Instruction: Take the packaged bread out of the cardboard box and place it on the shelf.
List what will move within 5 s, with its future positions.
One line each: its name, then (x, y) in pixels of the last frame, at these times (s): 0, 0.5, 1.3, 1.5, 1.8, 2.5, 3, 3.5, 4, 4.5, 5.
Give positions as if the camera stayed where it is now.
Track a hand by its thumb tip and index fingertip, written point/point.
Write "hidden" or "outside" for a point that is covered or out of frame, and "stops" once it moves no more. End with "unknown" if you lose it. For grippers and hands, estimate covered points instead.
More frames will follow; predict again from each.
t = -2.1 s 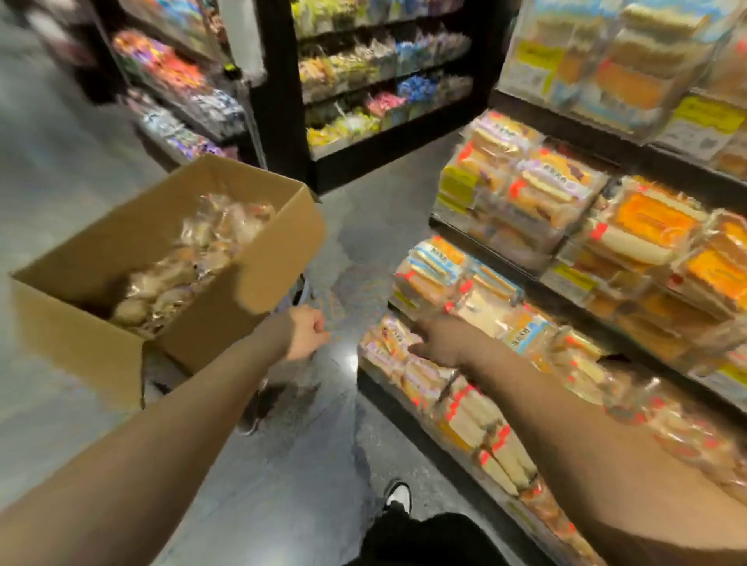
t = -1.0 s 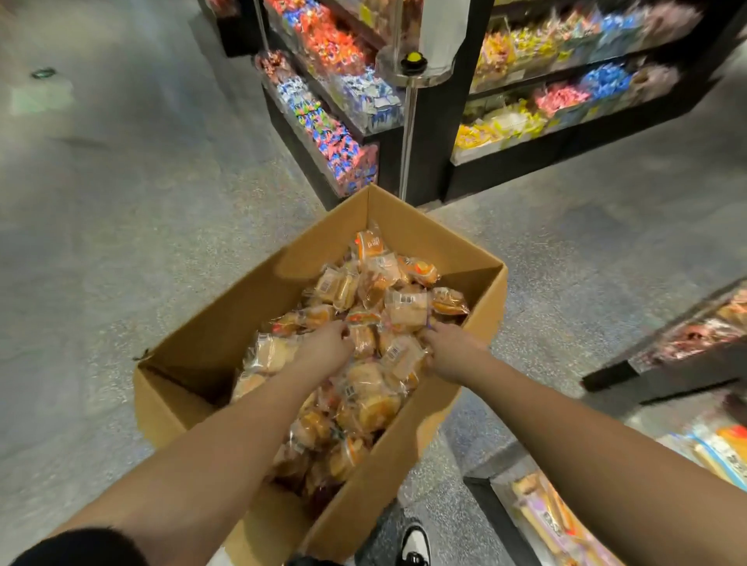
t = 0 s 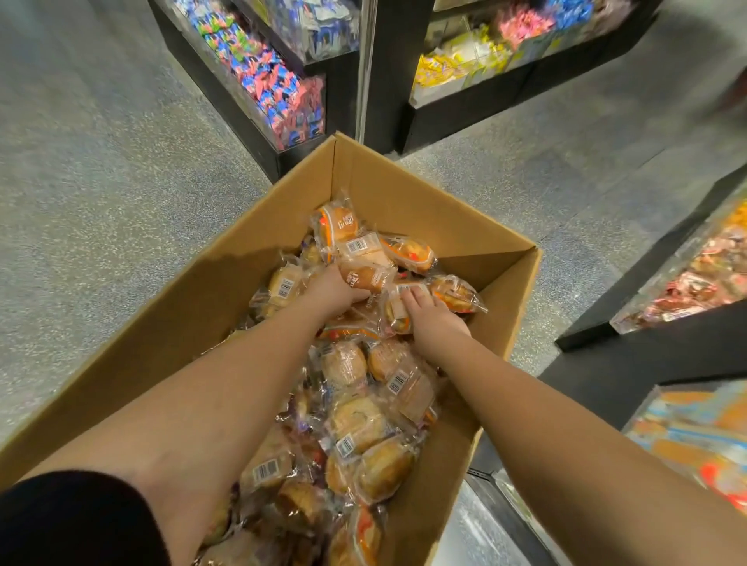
round bun in clear orange-striped wrapper: (364, 277) (373, 305) outside outside hidden hidden hidden hidden hidden outside outside
round bun in clear orange-striped wrapper: (404, 306) (405, 322) outside outside outside hidden hidden hidden hidden outside outside
left hand: (369, 290)/(343, 269) (391, 313)/(354, 295) outside/(507, 535) outside outside unknown
right hand: (424, 347)/(406, 285) (413, 338)/(409, 302) outside outside outside unknown

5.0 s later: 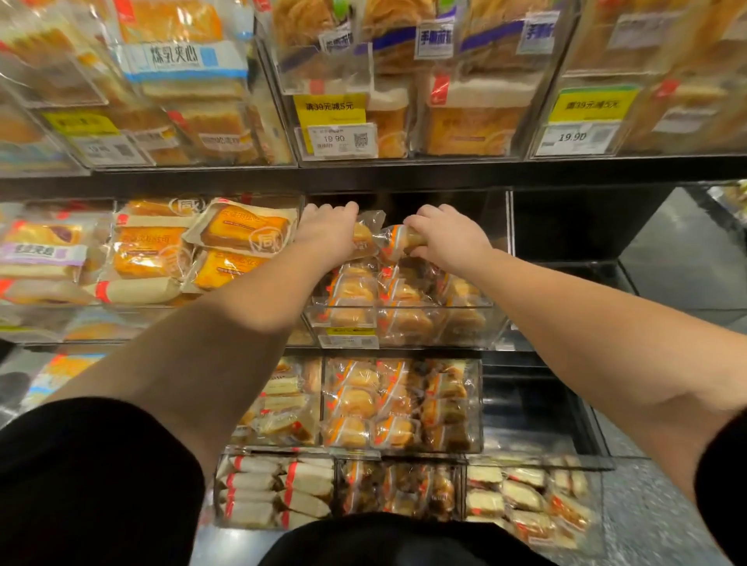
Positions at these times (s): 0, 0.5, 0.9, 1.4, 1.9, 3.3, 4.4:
round bun in clear orange-striped wrapper: (365, 237) (364, 234) (349, 227) (349, 224) (345, 233) stops
left hand: (350, 236)/(350, 211) (337, 227)/(343, 205) (346, 264)/(351, 228) (354, 262)/(352, 222) (352, 271)/(344, 243) outside outside
right hand: (414, 249)/(405, 216) (411, 239)/(414, 210) (408, 223)/(432, 220) (404, 219)/(422, 220) (406, 255)/(407, 229) outside outside

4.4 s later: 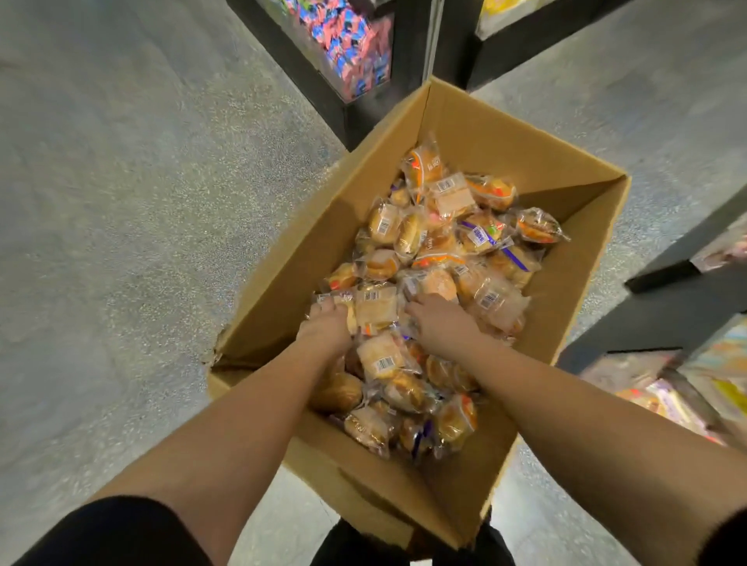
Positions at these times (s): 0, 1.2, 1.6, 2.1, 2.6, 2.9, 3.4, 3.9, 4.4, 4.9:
swirl bread in purple-striped wrapper: (338, 313) (379, 317) (537, 368) outside outside hidden hidden outside outside hidden
round bun in clear orange-striped wrapper: (430, 287) (447, 302) (613, 398) outside outside hidden hidden outside outside outside
left hand: (347, 333)/(340, 307) (376, 314)/(379, 298) (538, 365)/(537, 348) outside unknown
right hand: (418, 322)/(409, 306) (453, 329)/(449, 316) (632, 437)/(624, 410) outside unknown

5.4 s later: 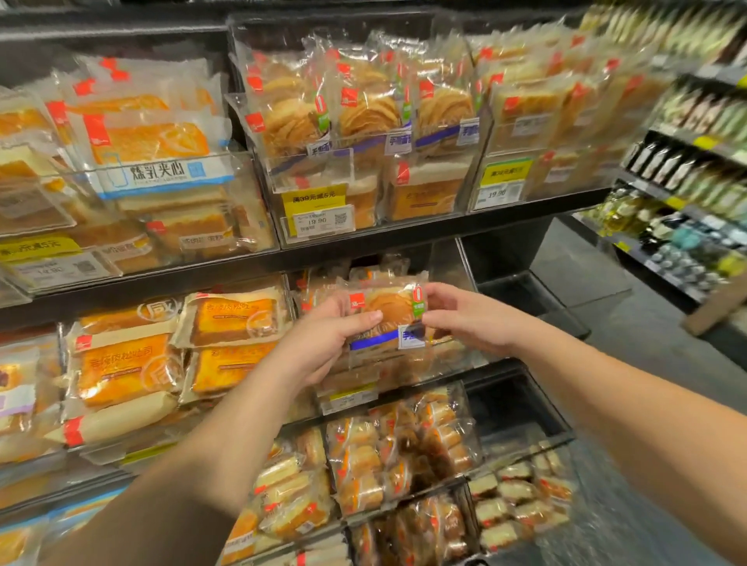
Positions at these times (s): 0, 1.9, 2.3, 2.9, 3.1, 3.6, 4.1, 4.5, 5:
swirl bread in purple-striped wrapper: (386, 315) (457, 280) (470, 275) (462, 290) (462, 290) hidden hidden hidden hidden
left hand: (384, 316)/(382, 300) (470, 285)/(464, 285) (485, 289)/(473, 289) (490, 316)/(490, 309) (346, 493)/(344, 465) outside unknown
right hand: (413, 318)/(402, 298) (466, 281)/(467, 284) (493, 281)/(486, 275) (513, 295)/(504, 281) (427, 424)/(410, 391) outside outside outside outside

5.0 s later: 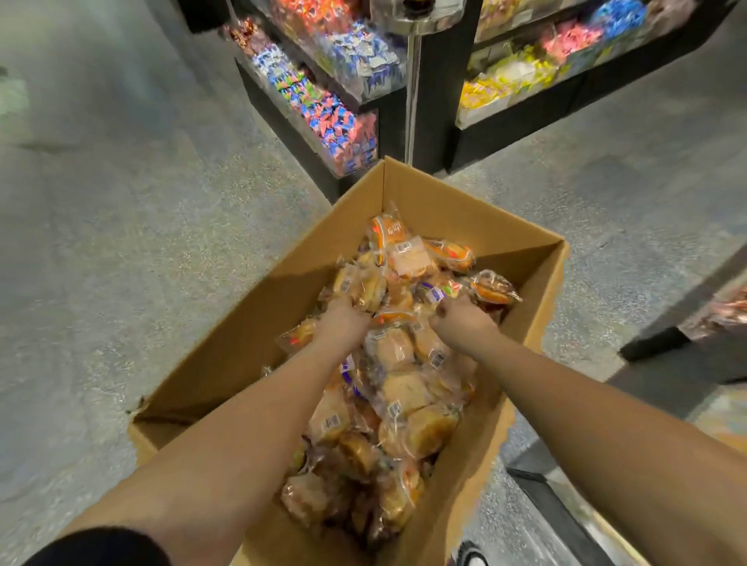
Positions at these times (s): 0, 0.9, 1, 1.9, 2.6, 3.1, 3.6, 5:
round bun in clear orange-striped wrapper: (370, 288) (347, 286) (344, 297) outside hidden hidden hidden hidden
round bun in clear orange-striped wrapper: (397, 310) (394, 315) (400, 332) outside hidden hidden hidden hidden
left hand: (368, 310)/(358, 305) (350, 299)/(338, 282) (347, 309)/(339, 294) outside unknown
right hand: (432, 316)/(443, 310) (395, 310)/(405, 311) (404, 330)/(409, 328) outside unknown

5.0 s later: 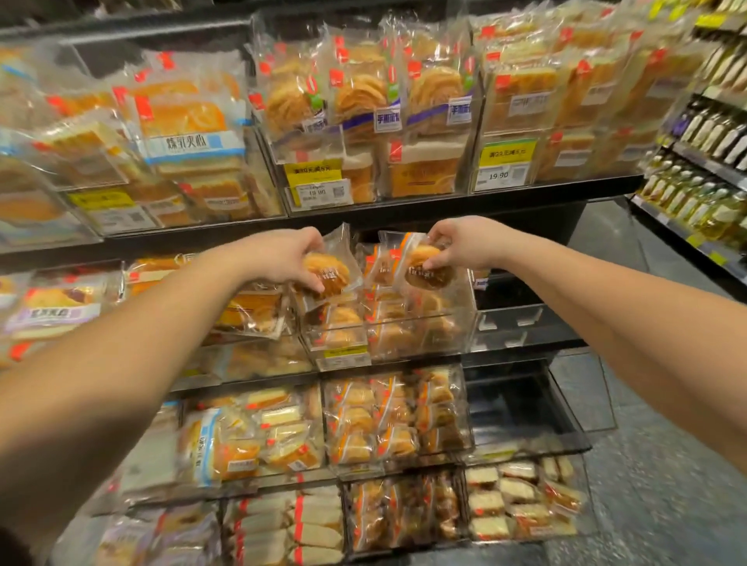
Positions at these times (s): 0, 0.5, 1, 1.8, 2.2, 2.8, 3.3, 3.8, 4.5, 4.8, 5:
round bun in clear orange-striped wrapper: (328, 272) (342, 298) (340, 299) (341, 295) (344, 297) (303, 307) hidden hidden hidden hidden hidden
round bun in clear orange-striped wrapper: (425, 265) (396, 266) (381, 268) (383, 272) (383, 270) (349, 286) hidden hidden hidden hidden hidden
left hand: (325, 290)/(324, 246) (337, 315)/(339, 279) (334, 314)/(336, 281) (336, 291)/(333, 269) (341, 296)/(344, 262) (217, 360)/(212, 335) outside outside outside outside outside
right hand: (420, 266)/(423, 240) (399, 270)/(399, 251) (382, 267)/(378, 253) (381, 267)/(383, 252) (385, 262)/(391, 236) (294, 342)/(306, 325) outside outside outside outside outside

